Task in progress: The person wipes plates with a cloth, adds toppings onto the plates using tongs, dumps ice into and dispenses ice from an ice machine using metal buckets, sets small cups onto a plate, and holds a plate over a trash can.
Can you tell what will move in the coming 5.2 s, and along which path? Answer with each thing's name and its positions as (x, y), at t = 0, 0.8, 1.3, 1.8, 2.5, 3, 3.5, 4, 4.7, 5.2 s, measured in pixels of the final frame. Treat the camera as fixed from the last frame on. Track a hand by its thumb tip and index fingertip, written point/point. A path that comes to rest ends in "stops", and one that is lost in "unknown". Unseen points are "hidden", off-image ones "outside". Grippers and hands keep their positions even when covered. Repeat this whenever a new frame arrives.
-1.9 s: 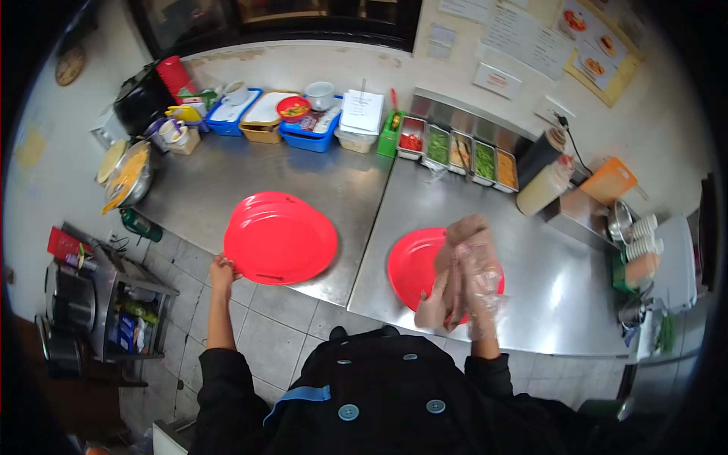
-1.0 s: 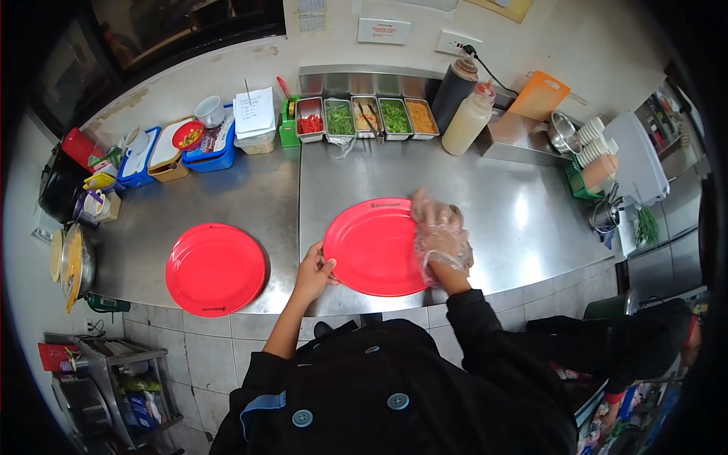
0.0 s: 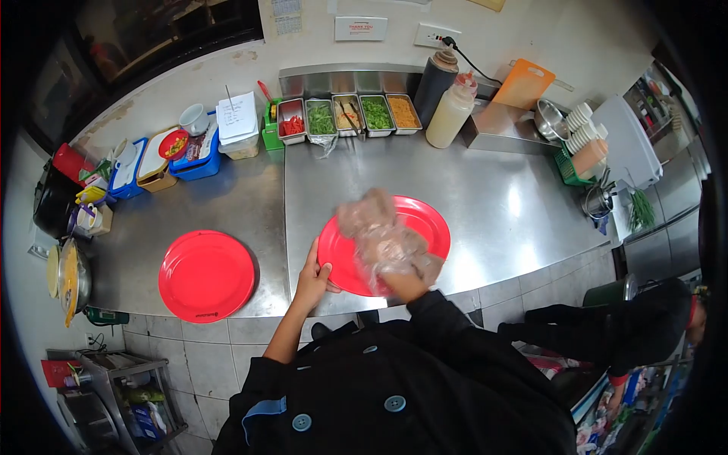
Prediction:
red oval plate: (383, 245) (408, 231) (371, 234) (314, 220) (337, 195) stops
red oval plate: hidden hidden (391, 304) (391, 304) (391, 304) (465, 251) (468, 252) (467, 253) (461, 253) (458, 265)
brown cloth: (381, 233) (376, 247) (434, 213) (408, 233) (495, 253) (479, 232) (437, 242) (444, 245) (417, 244) (492, 258)
left hand: (329, 262)/(316, 235) (336, 219)/(346, 218) (302, 226)/(310, 219) (225, 212)/(234, 206) (302, 202)/(288, 192) (390, 267)/(385, 255) (389, 267)/(384, 247) (395, 269)/(394, 258) (382, 255)/(382, 245) (394, 253)/(394, 252)
right hand: (380, 253)/(372, 231) (382, 265)/(376, 236) (449, 210)/(429, 190) (406, 219)/(406, 201) (493, 248)/(496, 227) (470, 251)/(478, 238) (435, 250)/(446, 232) (425, 271)/(431, 260) (416, 250)/(415, 234) (492, 251)/(497, 242)

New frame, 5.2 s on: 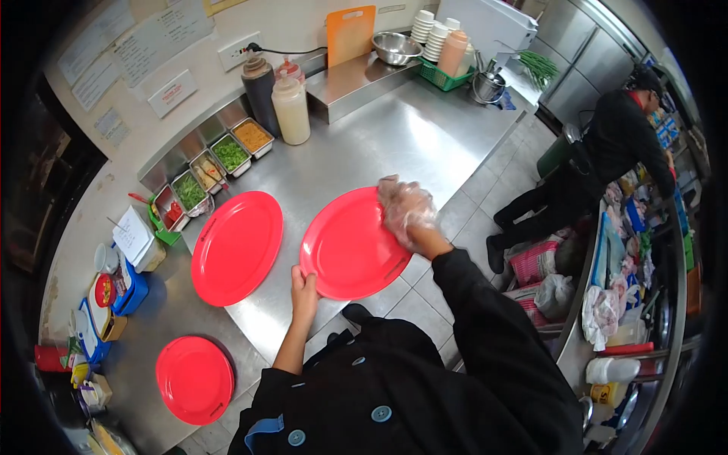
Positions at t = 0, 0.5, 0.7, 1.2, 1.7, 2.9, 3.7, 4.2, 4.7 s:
red oval plate: (237, 248) (237, 248) (237, 248) (237, 248) (226, 238) stops
red oval plate: (356, 243) (364, 204) (403, 174) (447, 122) stops
red oval plate: (195, 380) (195, 380) (195, 380) (195, 380) (195, 380) (299, 298) stops
red oval plate: hidden hidden hidden hidden hidden (192, 377) (192, 377) (195, 316) (346, 178)
brown cloth: (400, 208) (436, 204) (467, 201) (490, 141) (325, 218) (276, 304) (327, 235) (331, 255) (415, 183)
left hand: (310, 264)/(311, 262) (300, 199)/(309, 195) (338, 154)/(336, 154) (236, 276)/(226, 274) (200, 406)/(203, 414) (299, 347)/(271, 349) (220, 397)/(222, 410) (225, 359)/(193, 361) (314, 273)/(297, 260)
right hand: (394, 203)/(396, 191) (431, 178)/(426, 176) (463, 181)/(456, 177) (483, 137)/(489, 131) (321, 226)/(305, 213) (295, 325)/(262, 309) (334, 232)/(316, 226) (343, 235)/(324, 227) (406, 152)/(397, 158)

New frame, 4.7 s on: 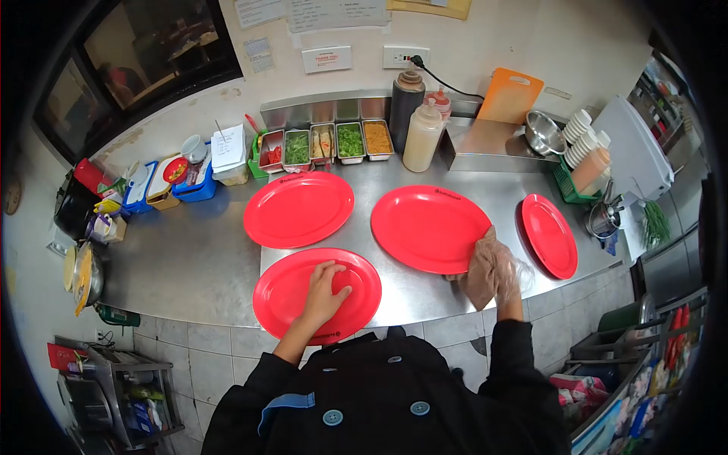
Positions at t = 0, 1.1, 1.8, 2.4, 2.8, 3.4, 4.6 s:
red oval plate: (317, 296) (323, 295) (337, 287) stops
red oval plate: (431, 229) (420, 207) stops
brown cloth: (483, 273) (475, 252) (522, 341) hidden hidden hidden (539, 309)
left hand: (349, 287)/(343, 267) (362, 295)/(332, 265) (510, 300)/(518, 286) (514, 301)/(522, 283) (514, 302)/(517, 284) (519, 301)/(524, 283) (520, 301)/(529, 282)
right hand: (495, 240)/(484, 241) (475, 257)/(475, 240) (528, 332)/(527, 327) (515, 296)/(517, 297) (526, 296)/(527, 297) (517, 292)/(519, 294) (563, 310)/(567, 309)

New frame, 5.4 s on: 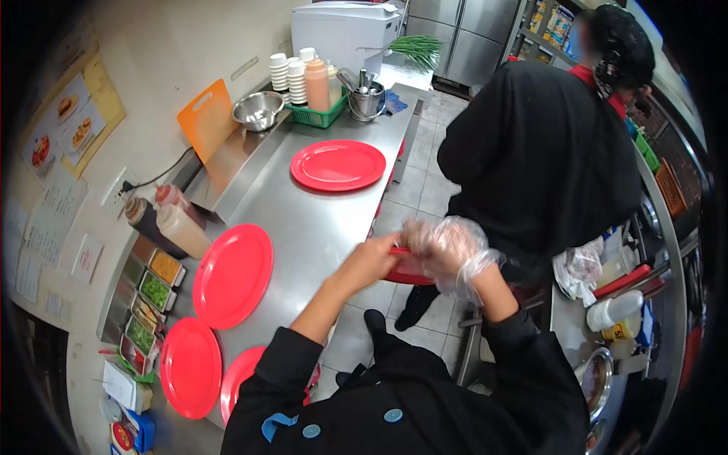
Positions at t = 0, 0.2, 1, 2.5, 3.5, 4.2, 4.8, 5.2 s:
red oval plate: (407, 266) (397, 277) (497, 283) outside outside outside outside (284, 408)
brown cloth: (427, 239) (468, 224) (466, 265) outside outside outside (293, 447) outside
left hand: (401, 255)/(401, 232) (362, 247)/(364, 247) (483, 308)/(462, 296) outside outside outside outside (251, 452)/(263, 437)
right hand: (430, 249)/(416, 236) (444, 245)/(450, 204) (476, 236)/(461, 223) outside outside outside (263, 429)/(246, 417) outside/(355, 444)

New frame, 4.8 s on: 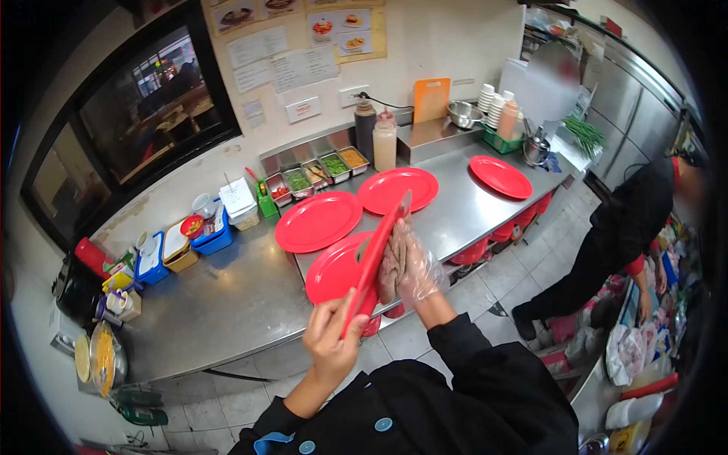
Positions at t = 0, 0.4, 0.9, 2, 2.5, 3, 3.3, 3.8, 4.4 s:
red oval plate: (377, 264) (436, 207) (574, 240) (485, 105) (470, 128) (364, 392) (314, 416) (236, 346) (229, 291)
brown cloth: (394, 264) (452, 317) (582, 245) (560, 79) hidden hidden hidden hidden hidden
left hand: (370, 314)/(350, 288) (394, 214)/(402, 221) (562, 233)/(557, 235) (477, 103)/(471, 103) (465, 136)/(457, 136) (408, 435)/(383, 440) (332, 453)/(322, 450) (231, 371)/(225, 374) (218, 318)/(221, 325)
right hand: (403, 221)/(389, 219) (451, 293)/(440, 285) (566, 244)/(567, 235) (554, 74)/(558, 69) (524, 93)/(525, 83) (411, 252)/(397, 247) (340, 214)/(334, 209) (311, 182)/(321, 174) (321, 171)/(328, 169)

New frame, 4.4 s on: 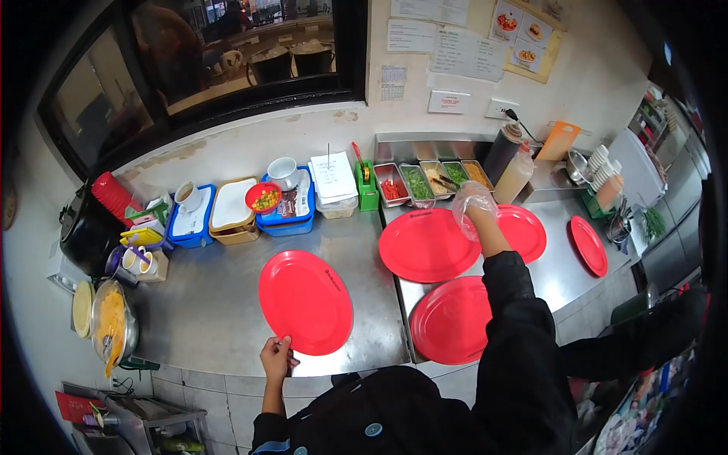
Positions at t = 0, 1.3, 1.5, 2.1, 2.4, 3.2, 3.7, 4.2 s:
metal tongs: (448, 184) (429, 253) (436, 243) (450, 187) (455, 180) (451, 184) (479, 238) (466, 333)
right hand: (460, 191)/(465, 191) (448, 259)/(451, 256) (457, 244)/(458, 242) (461, 190)/(465, 189) (470, 188)/(473, 187) (473, 196)/(476, 194) (506, 249)/(504, 246) (494, 341)/(495, 328)

